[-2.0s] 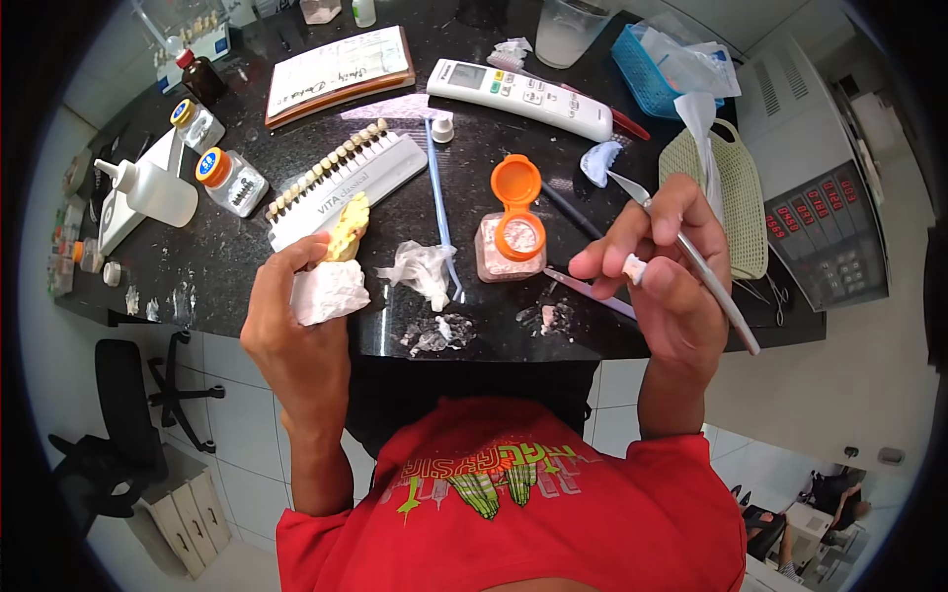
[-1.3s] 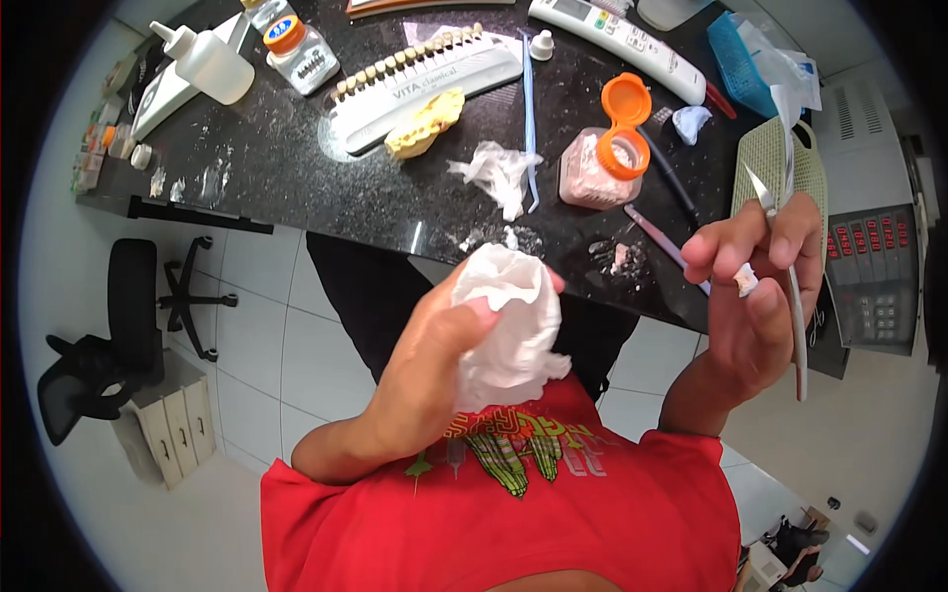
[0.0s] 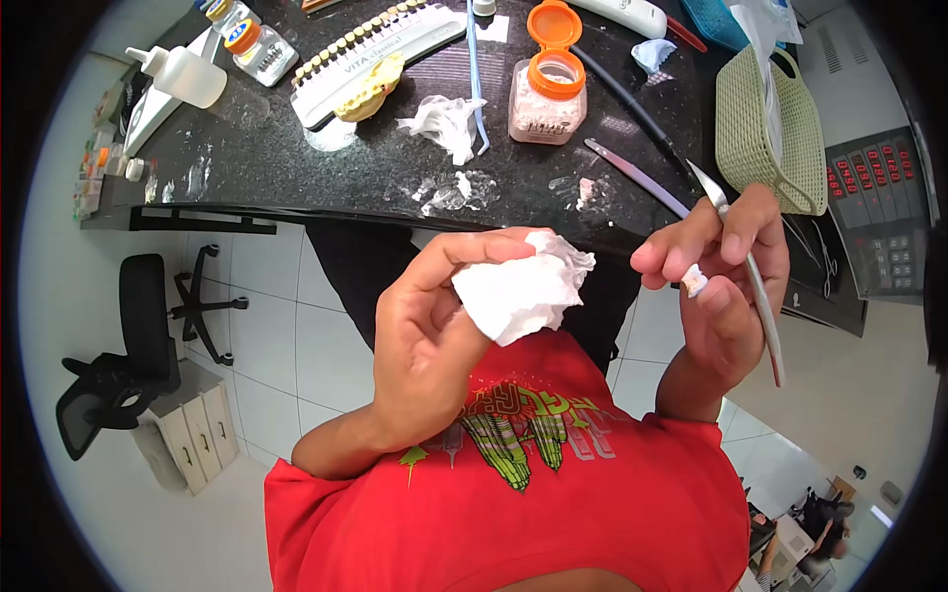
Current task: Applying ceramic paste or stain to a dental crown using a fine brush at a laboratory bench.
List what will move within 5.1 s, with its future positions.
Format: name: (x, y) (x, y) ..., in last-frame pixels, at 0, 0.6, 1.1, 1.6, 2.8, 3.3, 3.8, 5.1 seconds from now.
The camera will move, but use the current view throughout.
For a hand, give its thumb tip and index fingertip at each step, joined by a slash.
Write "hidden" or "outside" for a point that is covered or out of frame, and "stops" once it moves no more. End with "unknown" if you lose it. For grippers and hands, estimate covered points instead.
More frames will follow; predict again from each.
large white tissue: (521, 292) (550, 274) (556, 257) (561, 265) (422, 199) (383, 173) (378, 170) (396, 158)
small dental crown: (693, 281) (642, 277) (587, 259) (570, 254) (399, 201) (367, 181) (372, 176) hidden
silver carving knife: (752, 274) (732, 278) (677, 277) (652, 270) (779, 159) (593, 99) (597, 82) (597, 82)
purple spatula: (649, 182) (649, 182) (649, 182) (649, 182) (649, 182) (649, 182) (658, 156) hidden
left hand: (525, 303)/(526, 266) (549, 260)/(533, 213) (551, 243)/(565, 197) (534, 257)/(571, 216) (375, 205)/(405, 169) (324, 186)/(361, 156) (330, 196)/(364, 153) (304, 196)/(350, 165)
right hand: (698, 296)/(731, 244) (642, 302)/(705, 247) (582, 285)/(647, 250) (561, 278)/(621, 243) (743, 140)/(739, 111) (632, 141)/(632, 110) (706, 197)/(703, 166) (879, 121)/(864, 99)

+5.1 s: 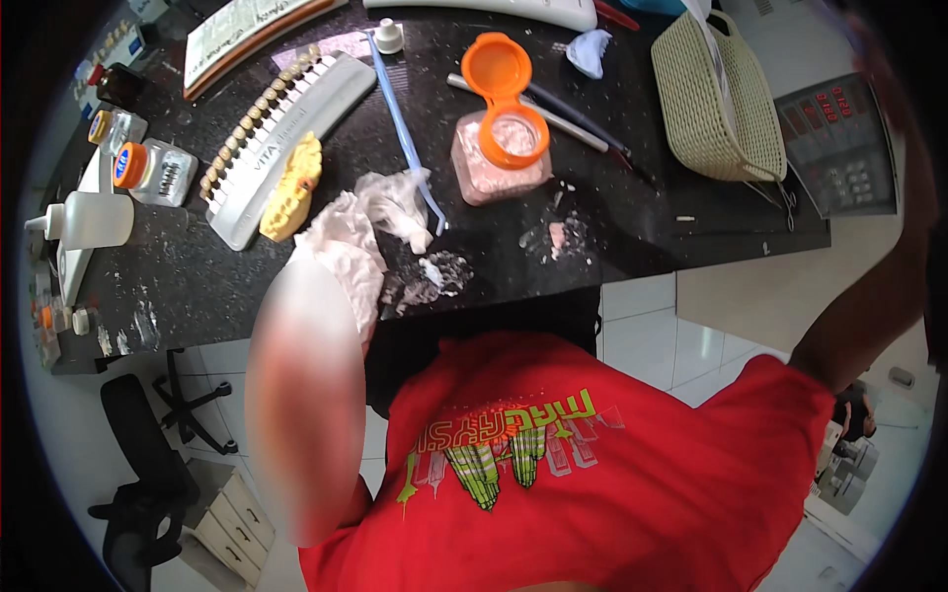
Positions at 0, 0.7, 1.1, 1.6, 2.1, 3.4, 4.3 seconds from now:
large white tissue: (344, 259) (324, 253) (337, 289) (338, 292) (339, 295) (448, 320) (434, 320)
left hand: (269, 345)/(296, 275) (262, 347)/(282, 278) (289, 347)/(303, 277) unknown
right hand: (860, 129)/(842, 99) (660, 250)/(652, 230) unknown

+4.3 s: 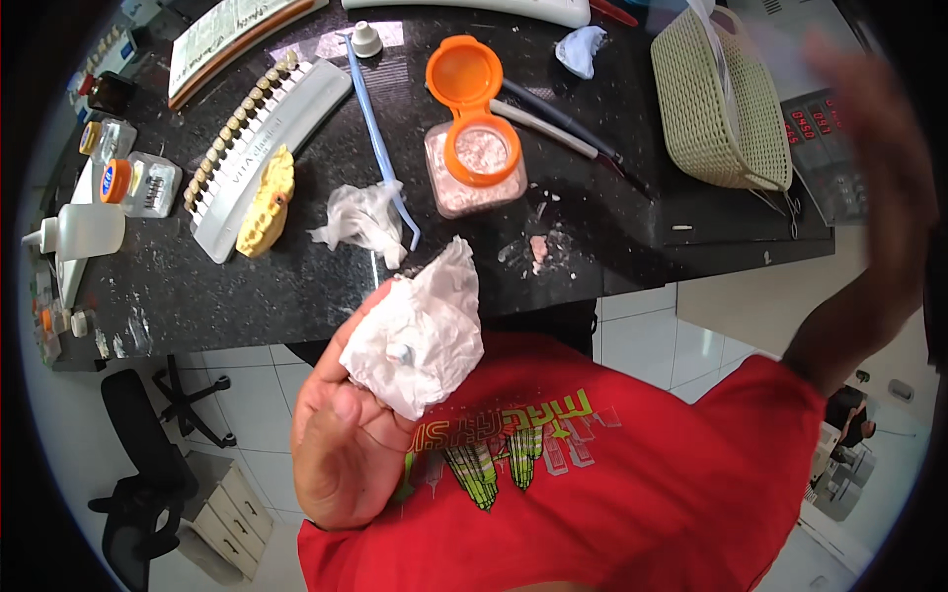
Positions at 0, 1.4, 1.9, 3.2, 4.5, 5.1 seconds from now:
large white tissue: (418, 334) hidden (448, 351) (505, 299) (545, 244) (551, 253)
small dental crown: (398, 351) hidden (432, 371) (495, 307) (542, 239) (556, 242)
purple spatula: hidden (605, 258) (607, 252) (608, 123) (602, 111) (602, 111)
right hand: (795, 193)/(780, 142) (638, 272)/(623, 251) (639, 267)/(629, 243) (661, 184)/(666, 176) (590, 206)/(582, 185) (560, 258)/(567, 198)

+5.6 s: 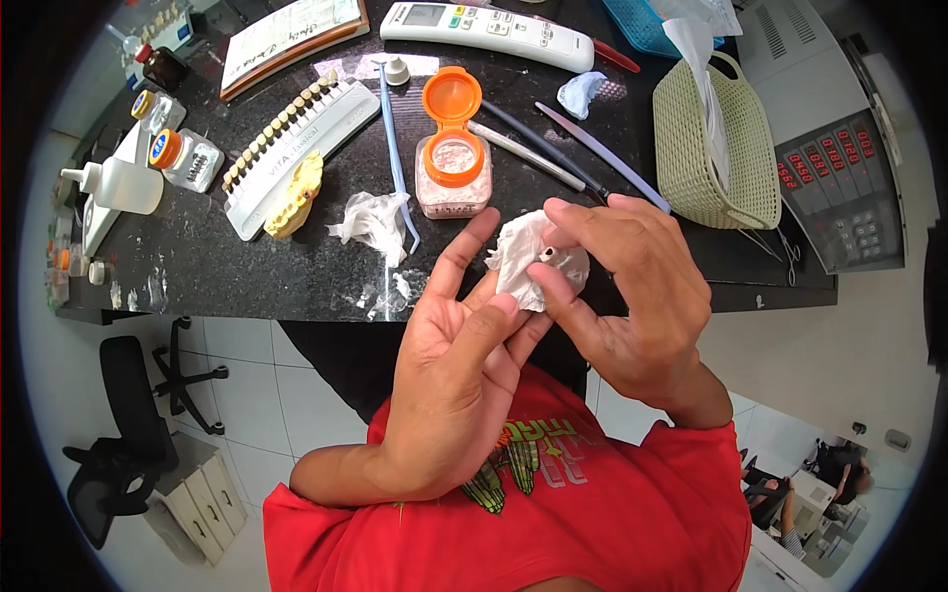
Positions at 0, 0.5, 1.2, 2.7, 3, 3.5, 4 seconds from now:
large white tissue: (533, 259) (461, 288) (386, 332) (592, 384) (587, 389) (567, 382) (572, 401)
small dental crown: (547, 253) (646, 239) (611, 267) stops
left hand: (515, 289)/(499, 220) (432, 330)/(409, 251) (352, 382)/(334, 300) (593, 389)/(589, 378) (584, 393)/(579, 380) (568, 392)/(576, 387) (558, 393)/(540, 411)
right hand: (550, 263)/(560, 212) (644, 249)/(663, 188) (628, 284)/(607, 227) (651, 376)/(650, 347) (619, 394)/(627, 365) (645, 369)/(579, 343) (582, 379)/(575, 375)

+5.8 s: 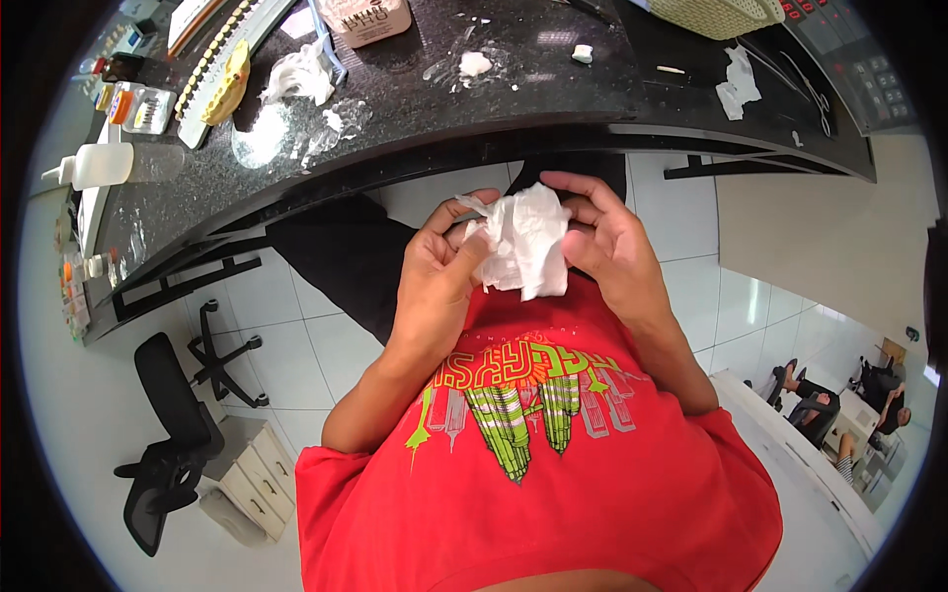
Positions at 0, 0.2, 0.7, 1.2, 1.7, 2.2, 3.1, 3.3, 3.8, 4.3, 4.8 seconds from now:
large white tissue: (523, 241) (521, 235) (517, 234) (509, 237) (513, 228) (514, 225) (526, 240) (520, 235) (502, 228) (501, 222) (531, 249)
left hand: (494, 230)/(495, 198) (502, 239)/(483, 197) (507, 235)/(483, 194) (480, 232)/(458, 209) (496, 238)/(498, 207) (481, 230)/(465, 222) (508, 243)/(502, 239) (507, 237)/(505, 228) (476, 209)/(507, 200) (503, 227)/(518, 202) (537, 260)/(539, 254)
right hand: (553, 237)/(542, 192) (528, 247)/(536, 185) (548, 238)/(556, 179) (547, 240)/(541, 211) (545, 248)/(532, 202) (549, 244)/(544, 202) (550, 222)/(546, 201) (541, 226)/(541, 207) (536, 248)/(548, 221) (541, 231)/(546, 216) (537, 224)/(535, 212)

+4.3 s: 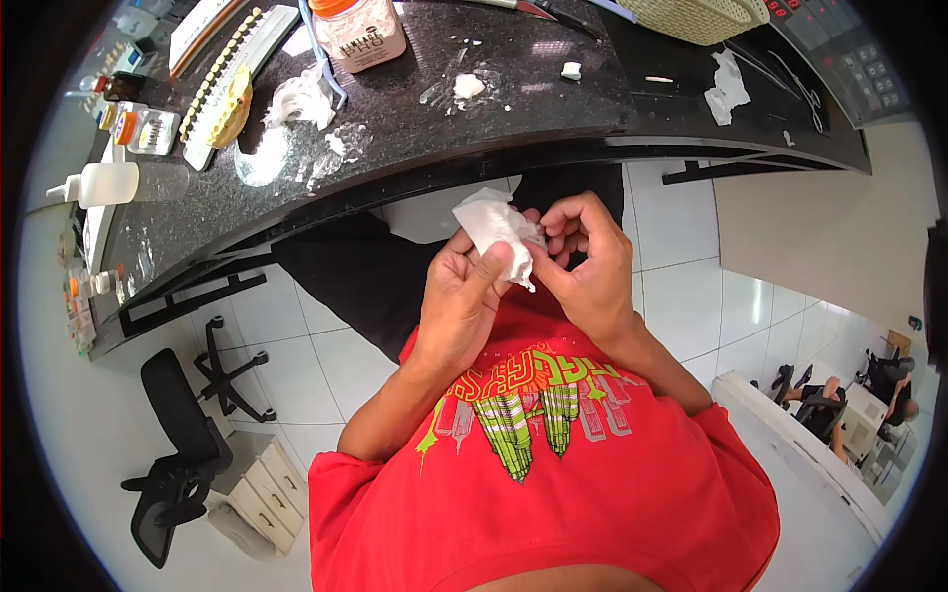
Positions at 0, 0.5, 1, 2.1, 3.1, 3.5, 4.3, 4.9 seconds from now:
large white tissue: (499, 234) (529, 260) (540, 250) (506, 230) (519, 264) (484, 254) (497, 197) (482, 188)
small dental crown: (570, 71) (570, 71) (570, 71) (570, 71) (570, 71) (570, 71) (571, 76) (485, 156)
left hand: (501, 239)/(515, 214) (535, 270)/(538, 264) (534, 243)/(530, 240) (500, 269)/(508, 252) (511, 270)/(514, 234) (496, 239)/(520, 215) (474, 191)/(508, 174) (441, 181)/(509, 154)
right hand: (538, 242)/(543, 226) (534, 235)/(532, 223) (555, 223)/(548, 219) (518, 239)/(519, 226) (532, 255)/(526, 242) (601, 163)/(621, 86) (588, 101)/(573, 35) (509, 193)/(484, 117)

